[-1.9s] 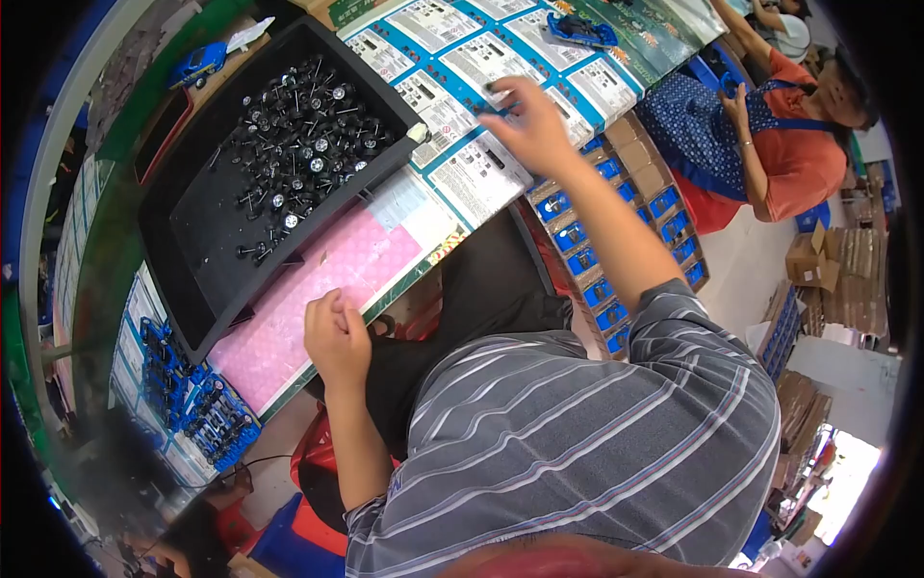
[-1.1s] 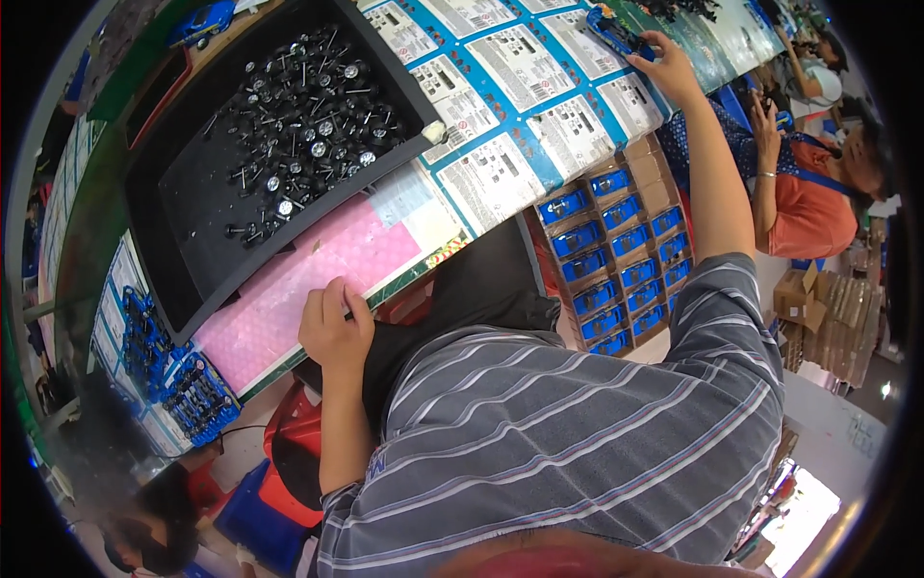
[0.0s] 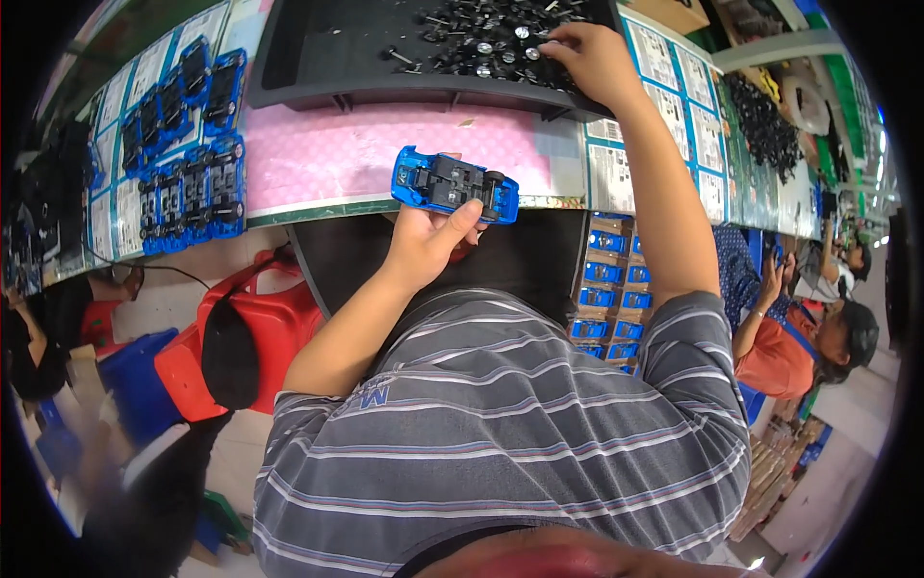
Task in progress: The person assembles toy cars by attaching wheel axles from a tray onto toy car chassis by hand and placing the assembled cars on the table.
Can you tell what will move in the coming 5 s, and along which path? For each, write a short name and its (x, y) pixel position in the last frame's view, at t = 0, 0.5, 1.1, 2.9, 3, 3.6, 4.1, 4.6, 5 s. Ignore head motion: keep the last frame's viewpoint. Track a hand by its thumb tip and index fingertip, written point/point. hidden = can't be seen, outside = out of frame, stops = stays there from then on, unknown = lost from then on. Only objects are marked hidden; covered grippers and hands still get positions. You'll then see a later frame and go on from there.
blue toy car chassis: (455, 185) (452, 180) (467, 176) (118, 163) (138, 149) (128, 157) (117, 165) stops
axle with black wheels: (537, 46) (591, 38) (455, 171) hidden hidden hidden hidden hidden hidden
left hand: (475, 202)/(460, 158) (472, 198)/(459, 154) (496, 208)/(494, 192) (107, 164)/(115, 166) (123, 150)/(124, 153) (359, 249)/(356, 239) (391, 229)/(387, 224) (392, 235)/(387, 231) (408, 235)/(401, 232)
right hand: (547, 47)/(557, 37) (595, 39)/(593, 35) (461, 204)/(481, 155) (536, 133)/(538, 130) (542, 134)/(543, 131) (533, 127)/(533, 122) (532, 127)/(532, 123) stops

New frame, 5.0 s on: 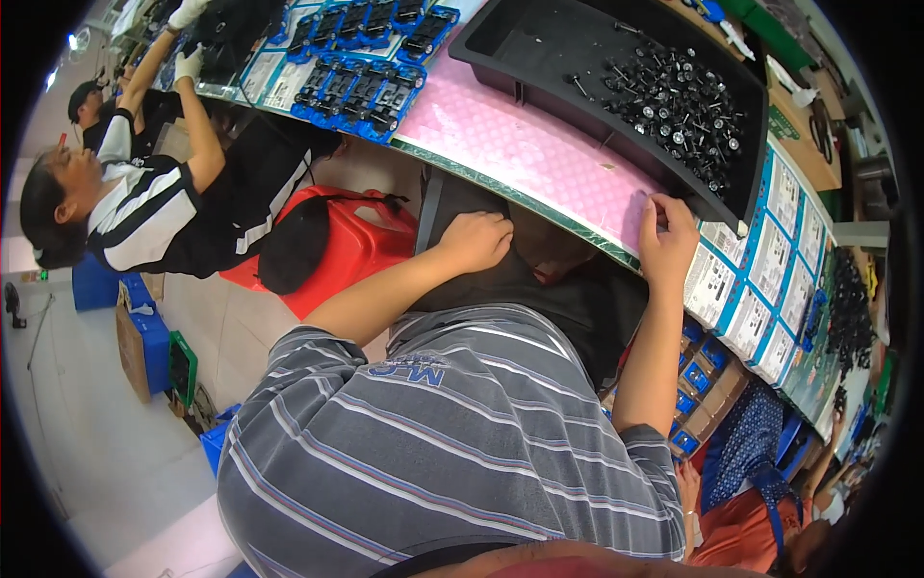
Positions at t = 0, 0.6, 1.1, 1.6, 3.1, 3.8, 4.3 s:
blue toy car chassis: (813, 318) (813, 318) (813, 318) (813, 318) (583, 225) (581, 212) (405, 151)
axle with black wheels: hidden hidden hidden (804, 342) (606, 253) (504, 206) (427, 177)
axle with black wheels: hidden hidden hidden hidden (717, 168) (577, 193) (378, 123)
left hand: (512, 237)/(508, 232) (508, 218)/(503, 209) (502, 216)/(496, 207) (494, 210)/(484, 200) (594, 238)/(598, 235) (586, 247)/(588, 226) (387, 154)/(392, 125)
right hand: (654, 201)/(655, 197) (687, 210)/(687, 207) (703, 146)/(708, 133) (798, 321)/(812, 334) (713, 184)/(722, 182) (565, 217)/(596, 189) (661, 209)/(666, 212)

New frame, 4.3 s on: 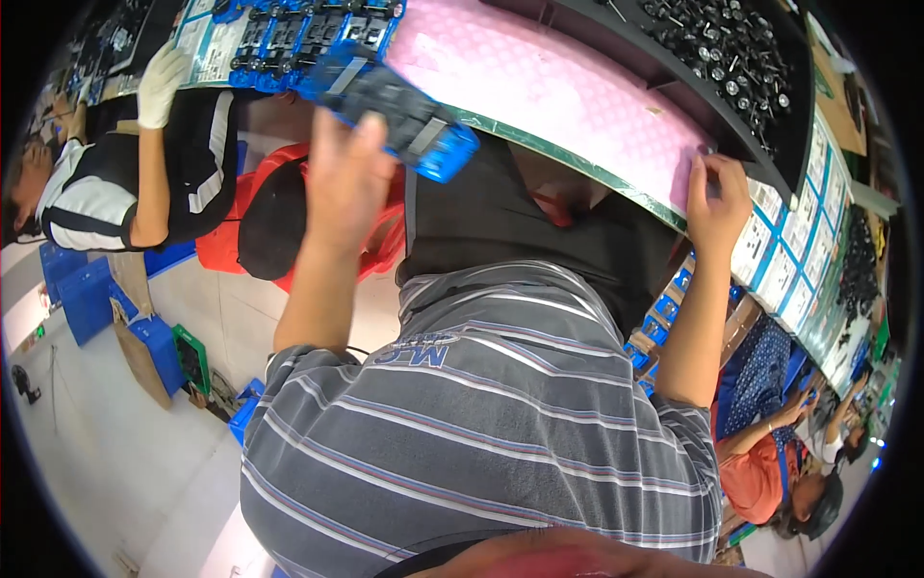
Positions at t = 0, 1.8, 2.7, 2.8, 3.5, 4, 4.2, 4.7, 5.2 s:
blue toy car chassis: (390, 111) outside stops
blue toy car chassis: hidden hidden hidden hidden (817, 285) (820, 271) (780, 245) (658, 186) (622, 176)
axle with black wheels: hidden (728, 73) (776, 226) (773, 222) (821, 300) (821, 294) (782, 278) (658, 206) (639, 199)
left hand: (365, 119)/(363, 76) (539, 84)/(543, 58) (556, 106)/(564, 93) (546, 102)/(552, 89) (545, 96)/(549, 84) (549, 99)/(555, 86) (603, 154)/(604, 129) (646, 195)/(646, 192) (629, 191)/(625, 188)
right hand: (702, 159)/(708, 163) (738, 73)/(754, 95) (764, 236)/(773, 225) (761, 240)/(774, 220) (821, 292)/(831, 307) (819, 283)/(826, 298) (778, 273)/(789, 277) (759, 166)/(775, 143) (762, 110)/(766, 101)

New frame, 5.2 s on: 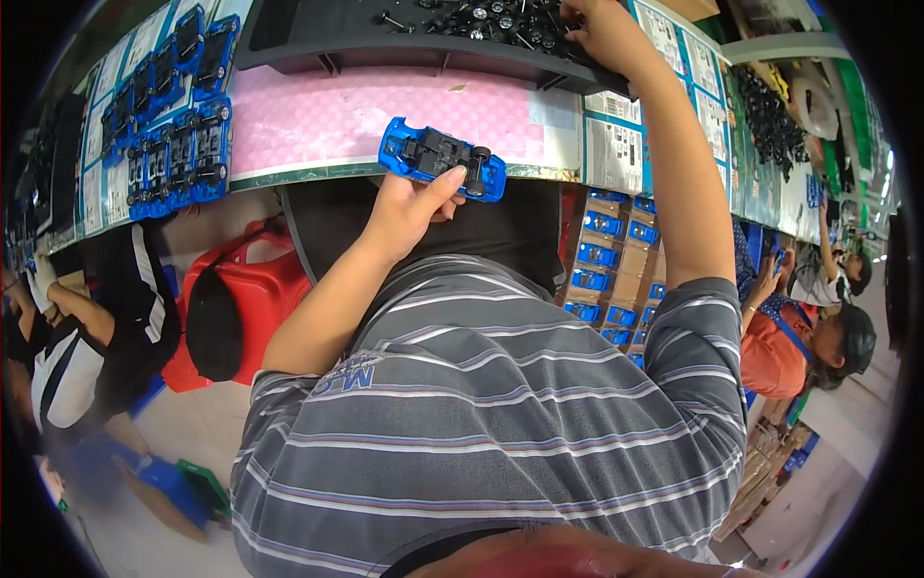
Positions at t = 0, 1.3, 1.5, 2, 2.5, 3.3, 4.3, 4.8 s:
blue toy car chassis: (442, 159) (332, 187) (193, 189) (123, 199) (124, 189) stops
axle with black wheels: (476, 171) (367, 198) (223, 196) (127, 218) hidden hidden hidden hidden
axle with black wheels: (569, 25) (297, 173) (155, 188) (117, 178) hidden hidden hidden hidden
left hand: (460, 169)/(462, 167) (327, 196)/(317, 160) (173, 200)/(169, 184) (114, 196)/(117, 193) (148, 179)/(131, 162) (378, 124)/(378, 110) (366, 123)/(365, 113) (371, 119)/(368, 111)
right hand: (576, 30)/(576, 21) (540, 102)/(541, 95) (552, 101)/(555, 97) (544, 102)/(550, 101) (613, 68)/(617, 67) (639, 31)/(649, 28) (724, 137)/(744, 138) (720, 147)/(738, 150)

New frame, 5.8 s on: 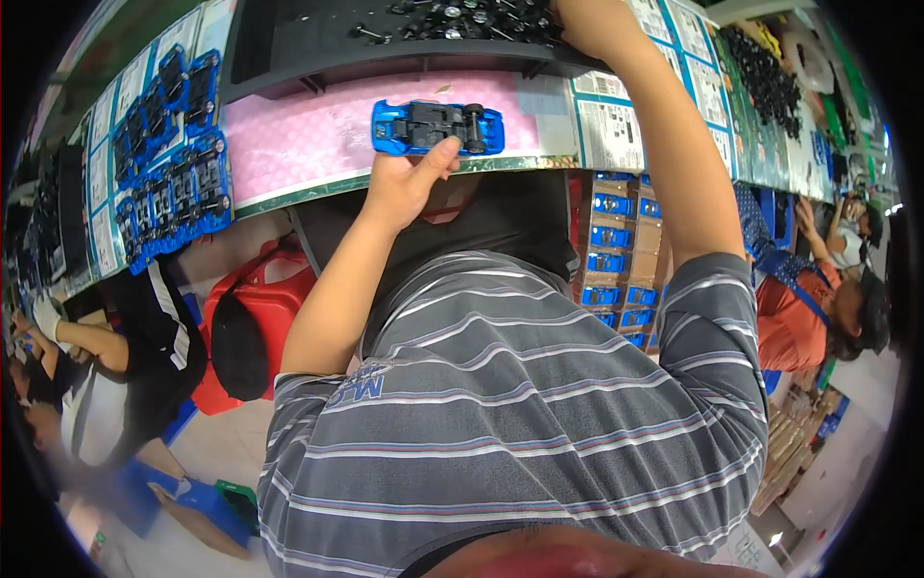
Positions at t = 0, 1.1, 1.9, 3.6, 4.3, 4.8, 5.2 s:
blue toy car chassis: (437, 129) (325, 186) (123, 174) (117, 160) stops
axle with black wheels: (474, 129) (367, 181) hidden hidden hidden hidden hidden
axle with black wheels: hidden (287, 189) (114, 164) hidden hidden hidden hidden
axle with black wheels: hidden hidden hidden hidden (565, 1) outside (594, 28)
left hand: (450, 139)/(448, 128) (331, 200)/(303, 153) (110, 173)/(118, 172) unknown
right hand: (572, 23)/(576, 22) (538, 85)/(551, 88) (565, 95)/(575, 103) (544, 92)/(557, 103) (569, 3)/outside (555, 7)/outside (587, 29)/(596, 17)

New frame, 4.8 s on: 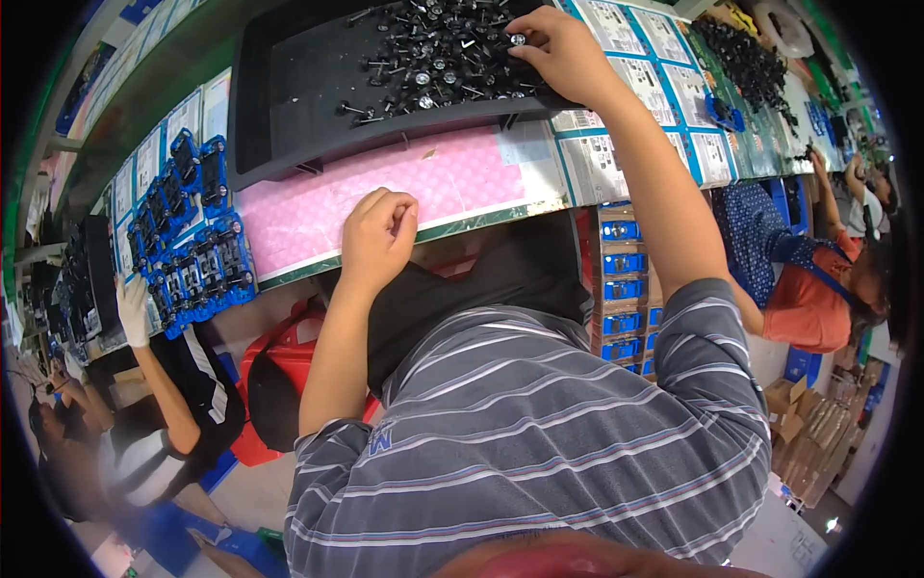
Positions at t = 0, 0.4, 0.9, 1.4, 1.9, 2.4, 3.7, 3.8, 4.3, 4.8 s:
blue toy car chassis: (725, 113) (725, 113) (725, 113) (725, 112) (723, 105) (628, 173) (412, 230) (411, 232) (392, 255) (352, 267)
axle with black wheels: (517, 39) (562, 66) (651, 99) (743, 121) (734, 116) (639, 191) hidden hidden hidden (416, 245)
axle with black wheels: hidden hidden hidden hidden hidden hidden (427, 197) (413, 211) (397, 230) (346, 241)
left hand: (413, 212)/(412, 210) (414, 210)/(414, 208) (407, 212)/(407, 211) (402, 206)/(400, 206) (402, 206)/(401, 208) (517, 243)/(499, 187) (462, 232)/(457, 224) (463, 234)/(451, 218) (444, 250)/(436, 234) (350, 250)/(375, 206)
right hand: (524, 51)/(519, 40) (556, 70)/(562, 54) (642, 114)/(657, 111) (740, 134)/(743, 103) (726, 124)/(737, 102) (625, 215)/(645, 174) (441, 219)/(447, 200) (420, 235)/(430, 213) (420, 248)/(417, 207) (430, 274)/(410, 214)

